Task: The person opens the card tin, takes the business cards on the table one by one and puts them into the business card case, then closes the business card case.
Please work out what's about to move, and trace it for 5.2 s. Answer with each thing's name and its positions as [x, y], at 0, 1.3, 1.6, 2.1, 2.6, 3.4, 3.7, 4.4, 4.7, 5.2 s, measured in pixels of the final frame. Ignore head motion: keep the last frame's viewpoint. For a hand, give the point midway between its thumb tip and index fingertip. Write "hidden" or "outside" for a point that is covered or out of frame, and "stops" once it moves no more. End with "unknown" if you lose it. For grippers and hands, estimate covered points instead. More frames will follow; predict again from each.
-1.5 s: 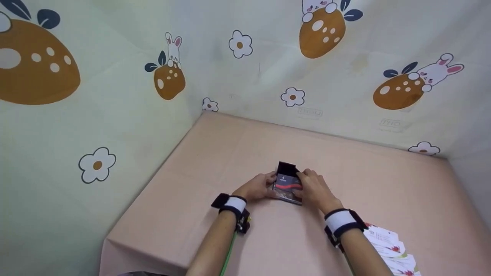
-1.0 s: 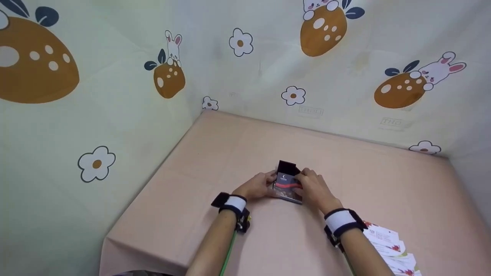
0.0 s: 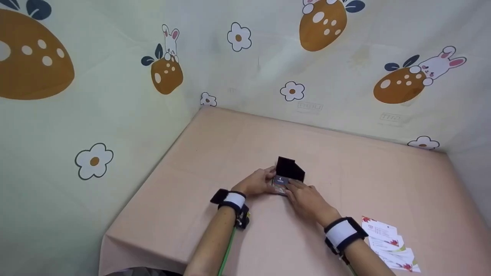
right hand: [283, 190] [307, 196] [318, 202] [339, 217] [357, 229] [372, 233] [376, 233] [380, 232] stops

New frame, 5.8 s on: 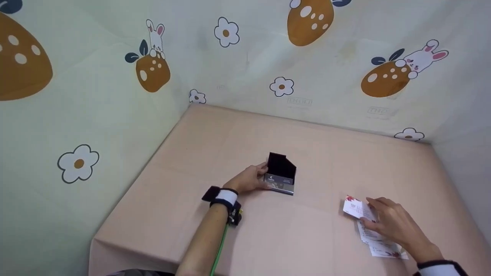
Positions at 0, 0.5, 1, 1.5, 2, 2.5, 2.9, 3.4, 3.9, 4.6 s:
white business card with red flowers: [359, 209] [340, 197] [325, 187] [309, 178] [296, 174] [286, 171] [280, 172] [277, 173] stops
right hand: [362, 212] [343, 200] [327, 191] [312, 181] [299, 176] [289, 173] [282, 173] [280, 175] stops

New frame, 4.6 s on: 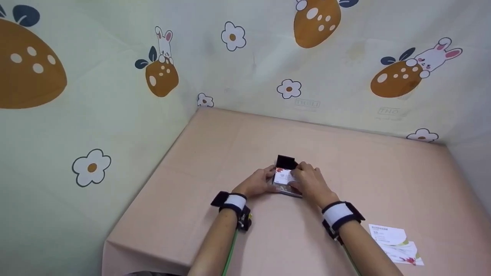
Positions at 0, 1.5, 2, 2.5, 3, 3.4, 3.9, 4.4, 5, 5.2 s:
white business card with green curve: [388, 235] [388, 235] [388, 235] [388, 235] [388, 235] [388, 235] [396, 238] stops
right hand: [288, 181] [285, 189] [291, 193] [328, 207] [350, 218] [372, 240] [388, 244] stops

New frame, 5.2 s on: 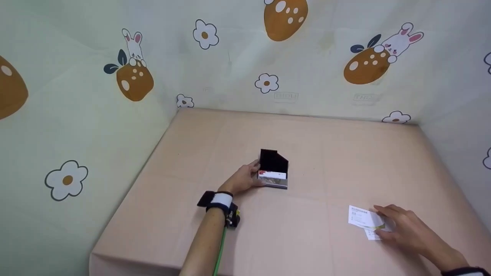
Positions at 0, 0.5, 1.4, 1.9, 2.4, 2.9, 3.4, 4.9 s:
white business card with green curve: [366, 217] [355, 209] [320, 193] [303, 185] [290, 177] [280, 172] [274, 169] [272, 169]
right hand: [373, 223] [361, 213] [327, 197] [310, 189] [296, 181] [286, 175] [279, 171] [277, 174]

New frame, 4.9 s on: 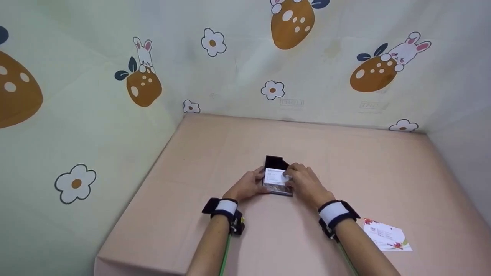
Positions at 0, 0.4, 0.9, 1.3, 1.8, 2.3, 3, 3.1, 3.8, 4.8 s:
right hand: [282, 181] [271, 184] [271, 189] [273, 189] [275, 189] [295, 198] [318, 210] [321, 212] [350, 225] [380, 241]

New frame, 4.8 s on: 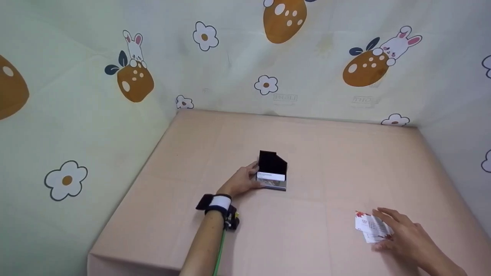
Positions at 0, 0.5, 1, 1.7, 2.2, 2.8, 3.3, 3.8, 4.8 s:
white business card with red flowers: [372, 223] [379, 225] [363, 229] [364, 229] [363, 231] [355, 225] [332, 208] [308, 194] [272, 170]
right hand: [370, 233] [378, 235] [373, 234] [375, 234] [374, 233] [369, 228] [350, 209] [329, 194] [287, 175]

